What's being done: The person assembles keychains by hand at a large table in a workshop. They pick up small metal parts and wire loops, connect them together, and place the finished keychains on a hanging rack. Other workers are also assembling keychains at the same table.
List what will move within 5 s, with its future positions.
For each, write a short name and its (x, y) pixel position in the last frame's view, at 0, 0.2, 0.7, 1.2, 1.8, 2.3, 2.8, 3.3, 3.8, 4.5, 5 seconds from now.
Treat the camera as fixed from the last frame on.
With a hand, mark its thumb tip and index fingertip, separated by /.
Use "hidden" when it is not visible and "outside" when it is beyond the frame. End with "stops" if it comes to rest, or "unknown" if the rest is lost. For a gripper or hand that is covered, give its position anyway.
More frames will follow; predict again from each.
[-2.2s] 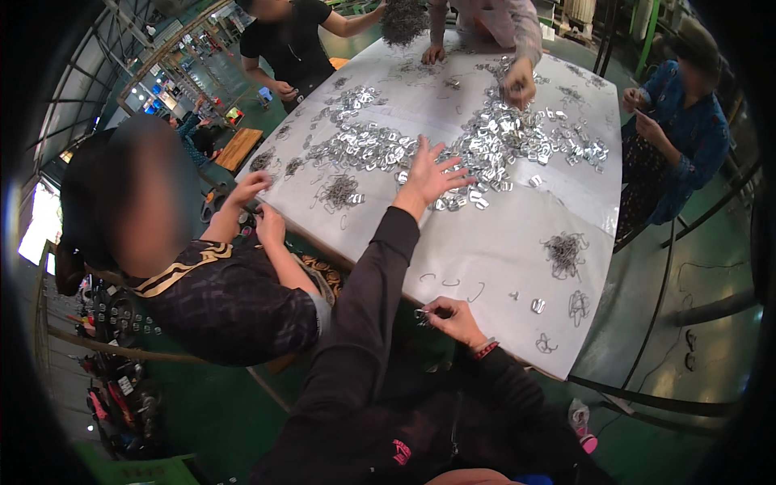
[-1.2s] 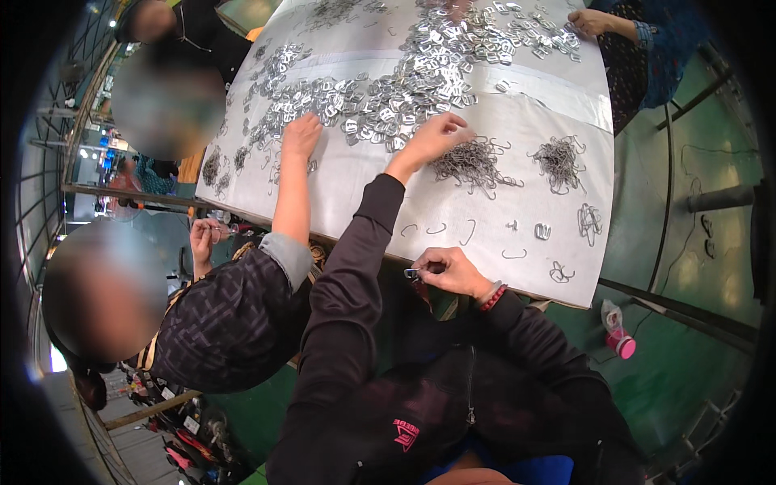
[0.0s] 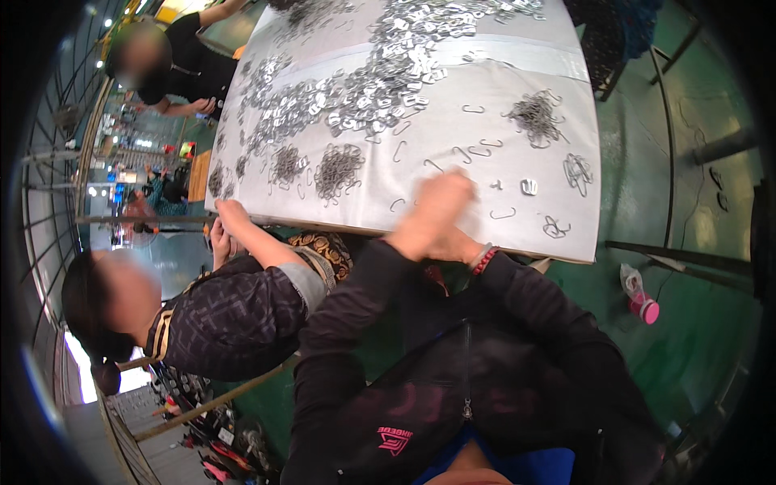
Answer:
chain of metal buckles and wire hooks: (407, 248) (407, 248) (402, 254) (396, 261) (384, 259) (393, 264) (407, 257) (417, 284) (420, 315) stops
single wire hook: (503, 215) (496, 198) (422, 199) (378, 254) hidden hidden hidden hidden hidden hidden hidden
silver metal buckle: hidden hidden hidden hidden (428, 95) (434, 124) (403, 249) hidden hidden hidden hidden
left hand: (455, 194)/(459, 189) (503, 222)/(503, 217) (421, 213)/(420, 205) (386, 257)/(381, 252) (377, 264)/(378, 258) (386, 265)/(386, 262) (409, 269)/(405, 262) (404, 221)/(407, 208) (429, 162)/(430, 155) (477, 176)/(487, 148) (429, 142)/(433, 124)
right hand: (411, 247)/(403, 237) (413, 247)/(407, 241) (414, 241)/(410, 232) (400, 249)/(394, 242) (426, 102)/(422, 103) (428, 124)/(431, 122) (412, 254)/(404, 242) (430, 297)/(420, 293) (439, 317)/(427, 313) stops

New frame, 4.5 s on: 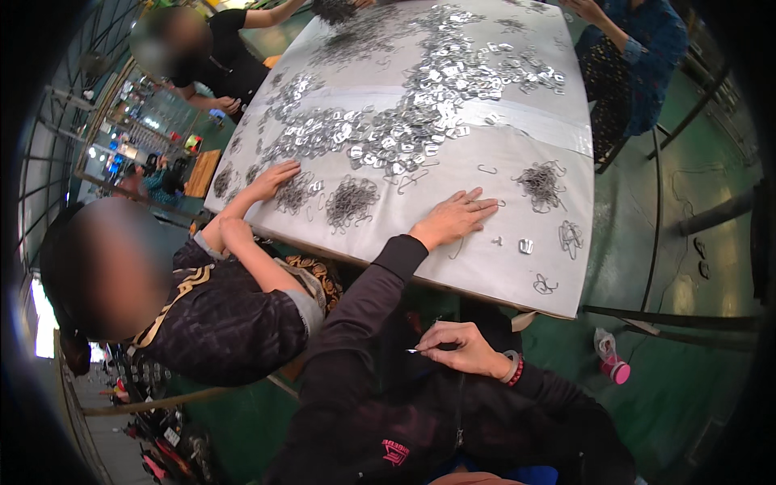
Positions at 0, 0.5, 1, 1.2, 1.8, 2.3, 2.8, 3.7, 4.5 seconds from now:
chain of metal buckles and wire hooks: (413, 350) (408, 350) (420, 334) (408, 355) (416, 334) (408, 349) (412, 333) (403, 297) (399, 299)
left hand: (479, 231)/(493, 206) (442, 192)/(448, 176) (457, 214)/(450, 180) (406, 213)/(405, 184) (445, 196)/(438, 171) (370, 193)/(373, 187) (382, 207)/(381, 205) (404, 305)/(396, 304) (392, 304)/(387, 302)
right hand: (430, 354)/(420, 349) (425, 353)/(415, 348) (427, 352)/(418, 347) (424, 356)/(415, 353) (429, 350)/(419, 346) (424, 349)/(414, 346) (426, 339)/(416, 334) (413, 300)/(412, 291) (419, 153)/(427, 150)

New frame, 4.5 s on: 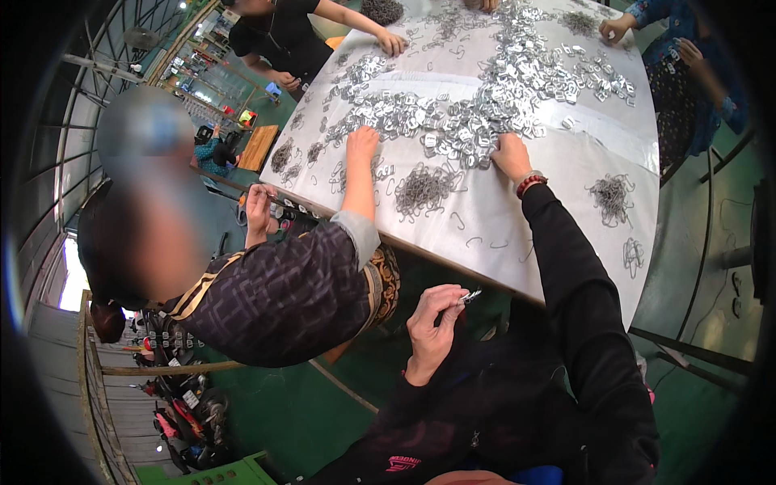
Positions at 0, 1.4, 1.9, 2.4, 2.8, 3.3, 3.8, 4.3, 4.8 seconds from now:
chain of metal buckles and wire hooks: (469, 297) (460, 283) (453, 287) (448, 288) (448, 291) (457, 299) (457, 293) (455, 288) (448, 294)
silver metal buckle: hidden hidden hidden hidden hidden (506, 138) (460, 269) (453, 281) (446, 291)
left hand: (461, 301)/(457, 299) (455, 222)/(455, 219) (435, 252)/(432, 247) (436, 276)/(431, 272) (428, 292)/(423, 289) (445, 301)/(439, 299) (447, 288)/(447, 288) (457, 294)/(451, 293) (419, 222)/(419, 220)
right hand: (492, 148)/(500, 146) (473, 274)/(467, 270) (460, 268)/(456, 262) (449, 278)/(441, 272) (503, 221)/(495, 213) (515, 142)/(509, 144) (472, 269)/(471, 253) (464, 282)/(459, 274) (461, 294)/(454, 289)

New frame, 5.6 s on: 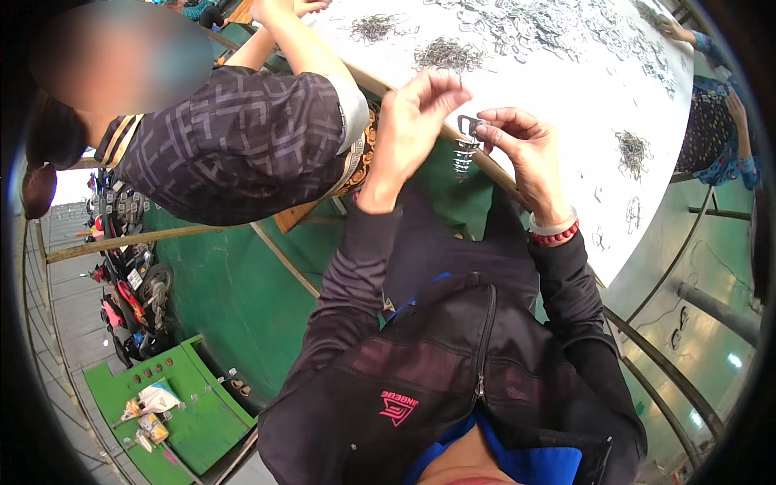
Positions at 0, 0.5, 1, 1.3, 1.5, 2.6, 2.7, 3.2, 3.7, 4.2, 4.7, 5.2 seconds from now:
chain of metal buckles and wire hooks: (466, 148) (463, 145) (466, 161) (466, 170) (473, 171) (475, 188) (475, 188) (475, 185) (498, 181) (491, 151) (216, 253) (189, 365)
silver metal buckle: hidden hidden (523, 58) (538, 73) (510, 119) (474, 171) (476, 170) (480, 177) hidden hidden hidden hidden
left hand: (460, 87)/(458, 82) (469, 116)/(464, 110) (467, 146)/(464, 141) (466, 148)/(463, 144) (470, 154)/(469, 148) (418, 73)/(414, 76) (418, 70)/(413, 72) (417, 61)/(417, 62) (489, 170)/(486, 160) (473, 164)/(467, 156) unknown
right hand: (480, 127)/(478, 114) (477, 128)/(475, 117) (518, 57)/(532, 64) (534, 65)/(535, 65) (518, 122)/(521, 105) (490, 182)/(491, 178) (493, 182)/(494, 178) (493, 188)/(494, 181) (498, 182)/(500, 172) (488, 163)/(486, 152) (420, 102)/(406, 95) (447, 136)/(444, 134)

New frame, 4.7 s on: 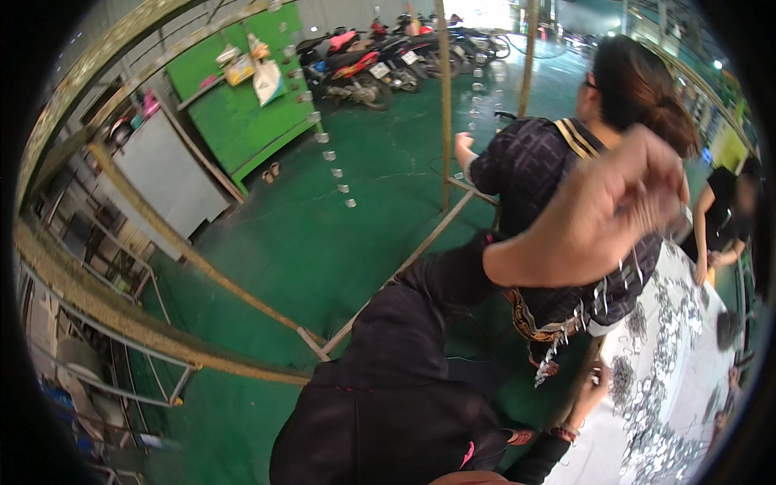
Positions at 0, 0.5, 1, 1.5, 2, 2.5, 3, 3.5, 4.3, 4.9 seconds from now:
chain of metal buckles and wire hooks: (594, 303) (377, 164) (320, 121) (321, 123) (339, 165) stops
short chain of metal buckles and wire hooks: hidden hidden hidden hidden hidden hidden hidden hidden (610, 461) (597, 438)
left hand: (673, 207)/(671, 195) (357, 11)/(361, 6) outside (272, 3)/(266, 4) (385, 121)/(369, 116) (574, 402)/(580, 399) (606, 393)/(605, 389) (605, 391)/(607, 387) (597, 408)/(599, 407) (598, 430)/(600, 428)
right hand: (592, 371)/(596, 361) (547, 388)/(548, 385) (546, 389)/(549, 384) (549, 388)/(549, 385) (549, 387)/(549, 381) (501, 412)/(504, 402) outside (599, 464)/(598, 459) (613, 451)/(614, 455) (596, 443)/(600, 441)

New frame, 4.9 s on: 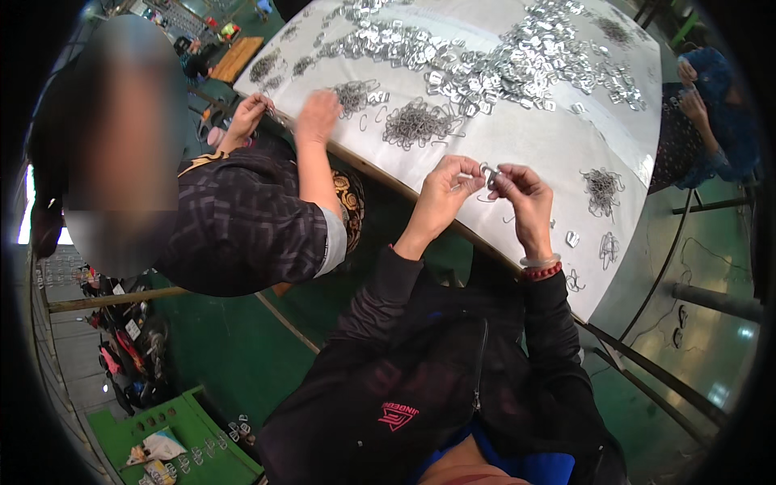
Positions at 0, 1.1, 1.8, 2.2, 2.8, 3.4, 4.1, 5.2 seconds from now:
short chain of metal buckles and wire hooks: (491, 178) (454, 207) (468, 227) (461, 232) (455, 292) (442, 312) (445, 288) (446, 244)
silver metal buckle: hidden (545, 96) (469, 220) (464, 226) hidden hidden hidden hidden
left hand: (479, 180)/(477, 175) (447, 206)/(447, 203) (458, 235)/(456, 229) (440, 224)/(435, 203) (436, 149)/(432, 146) (456, 185)/(454, 181) (431, 136)/(430, 131) (438, 241)/(436, 237)
right hand: (500, 177)/(499, 167) (542, 96)/(545, 94) (479, 221)/(478, 212) (474, 233)/(474, 226) (467, 293)/(465, 289) (456, 313)/(454, 308) (457, 290)/(453, 286) (489, 163)/(480, 166)

